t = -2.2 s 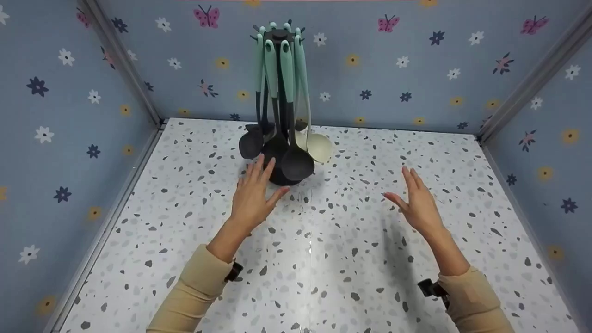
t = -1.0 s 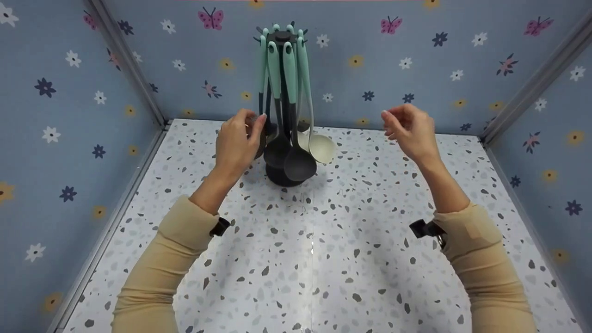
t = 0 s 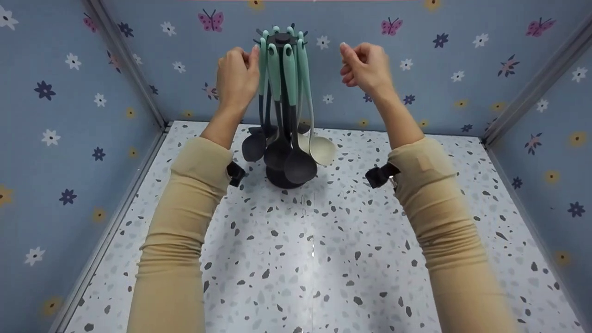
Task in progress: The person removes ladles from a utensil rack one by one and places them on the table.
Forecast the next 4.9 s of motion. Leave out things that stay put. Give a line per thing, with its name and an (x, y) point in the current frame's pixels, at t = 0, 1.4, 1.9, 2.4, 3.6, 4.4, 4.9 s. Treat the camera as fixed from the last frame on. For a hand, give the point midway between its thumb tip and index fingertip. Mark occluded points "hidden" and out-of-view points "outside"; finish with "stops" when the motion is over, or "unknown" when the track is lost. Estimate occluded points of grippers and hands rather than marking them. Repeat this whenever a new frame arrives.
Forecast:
black utensil rack with hanging ladles: (284, 114) (284, 113) (285, 113) (290, 115) (330, 133) (342, 147) (343, 146)
cream ladle with mint handle: (311, 107) (310, 107) (312, 107) (316, 108) (359, 130) (375, 143) (375, 144)
black ladle with mint handle: (293, 118) (293, 119) (295, 118) (301, 119) (343, 141) (360, 156) (360, 156)
black ladle with mint handle: (278, 112) (278, 112) (280, 112) (284, 113) (325, 134) (340, 149) (340, 150)
left hand: (249, 53) (249, 37) (253, 36) (261, 38) (305, 62) (323, 79) (328, 80)
right hand: (336, 51) (298, 42) (302, 45) (312, 45) (362, 67) (382, 84) (382, 84)

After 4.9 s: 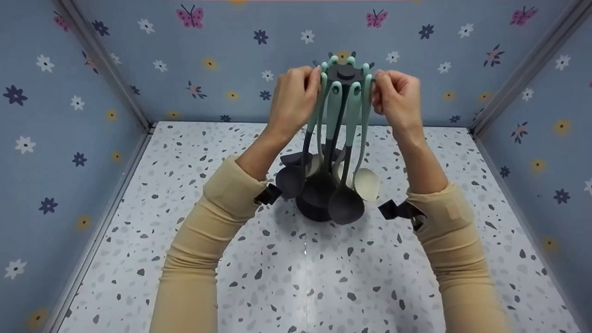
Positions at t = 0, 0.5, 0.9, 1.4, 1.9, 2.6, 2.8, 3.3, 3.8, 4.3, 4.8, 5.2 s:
cream ladle with mint handle: (364, 141) (364, 140) (364, 140) (364, 140) (364, 140) (364, 141) (364, 141) (375, 141) (387, 150) (380, 169) (371, 186) (367, 195)
right hand: (368, 79) (374, 95) (370, 124) (367, 141) (358, 149) (352, 153) (353, 154) (361, 153) (372, 163) (369, 179) (363, 195) (362, 203)

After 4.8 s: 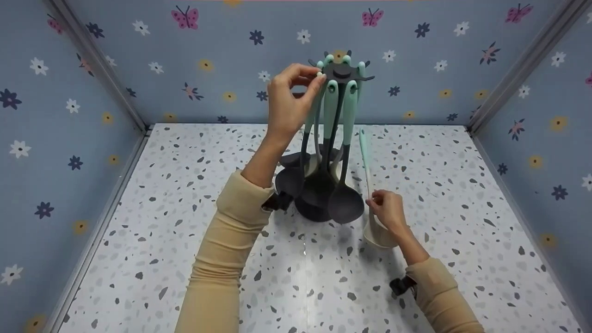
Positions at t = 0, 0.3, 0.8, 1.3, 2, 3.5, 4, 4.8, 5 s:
cream ladle with mint handle: (369, 185) (366, 195) (365, 203) (365, 205) (366, 211) stops
right hand: (362, 194) (361, 202) (361, 209) (361, 213) (359, 212) (349, 174) (336, 168) stops

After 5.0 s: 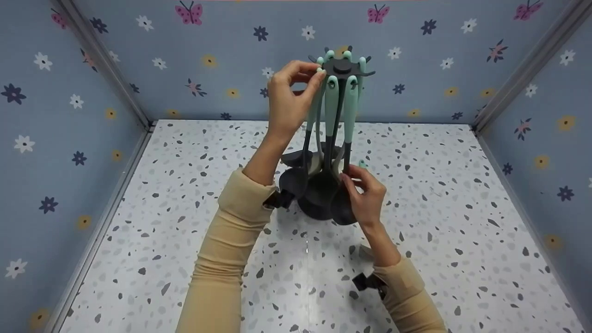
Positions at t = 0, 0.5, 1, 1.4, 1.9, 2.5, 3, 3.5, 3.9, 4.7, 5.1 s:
black ladle with mint handle: (348, 150) (351, 150) (368, 153) (389, 158) (408, 173) (411, 190) (406, 201) (404, 207) (403, 211) (405, 213) (409, 224)
right hand: (337, 167) (341, 167) (355, 170) (376, 176) (396, 185) (402, 197) (399, 205) (396, 212) (396, 215) (396, 212) (391, 200)

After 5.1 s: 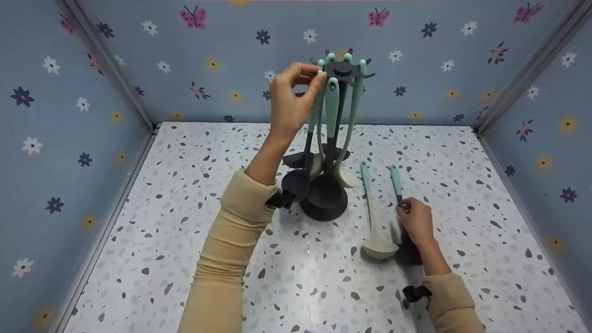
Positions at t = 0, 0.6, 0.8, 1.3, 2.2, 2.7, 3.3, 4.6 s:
black ladle with mint handle: (330, 146) (330, 146) (330, 146) (330, 146) (329, 146) (329, 147) (327, 153) (407, 158)
right hand: (392, 201) (367, 180) (355, 175) (333, 167) (320, 156) (319, 158) (321, 160) (393, 168)

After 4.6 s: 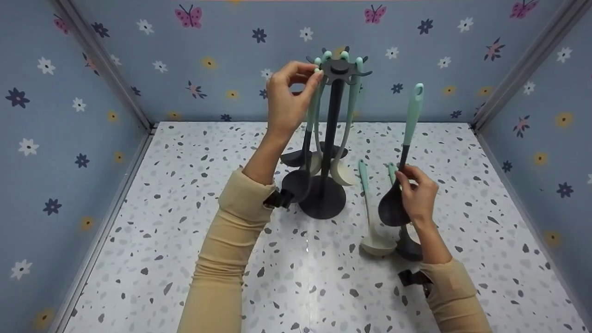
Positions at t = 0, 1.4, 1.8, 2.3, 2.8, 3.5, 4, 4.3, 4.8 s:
black ladle with mint handle: (404, 155) (437, 185) (437, 197) (436, 204) (435, 207) (433, 208) (433, 208) (431, 208) (433, 213)
right hand: (390, 165) (431, 191) (431, 202) (432, 212) (432, 214) (430, 212) (429, 212) (426, 215) (413, 194)

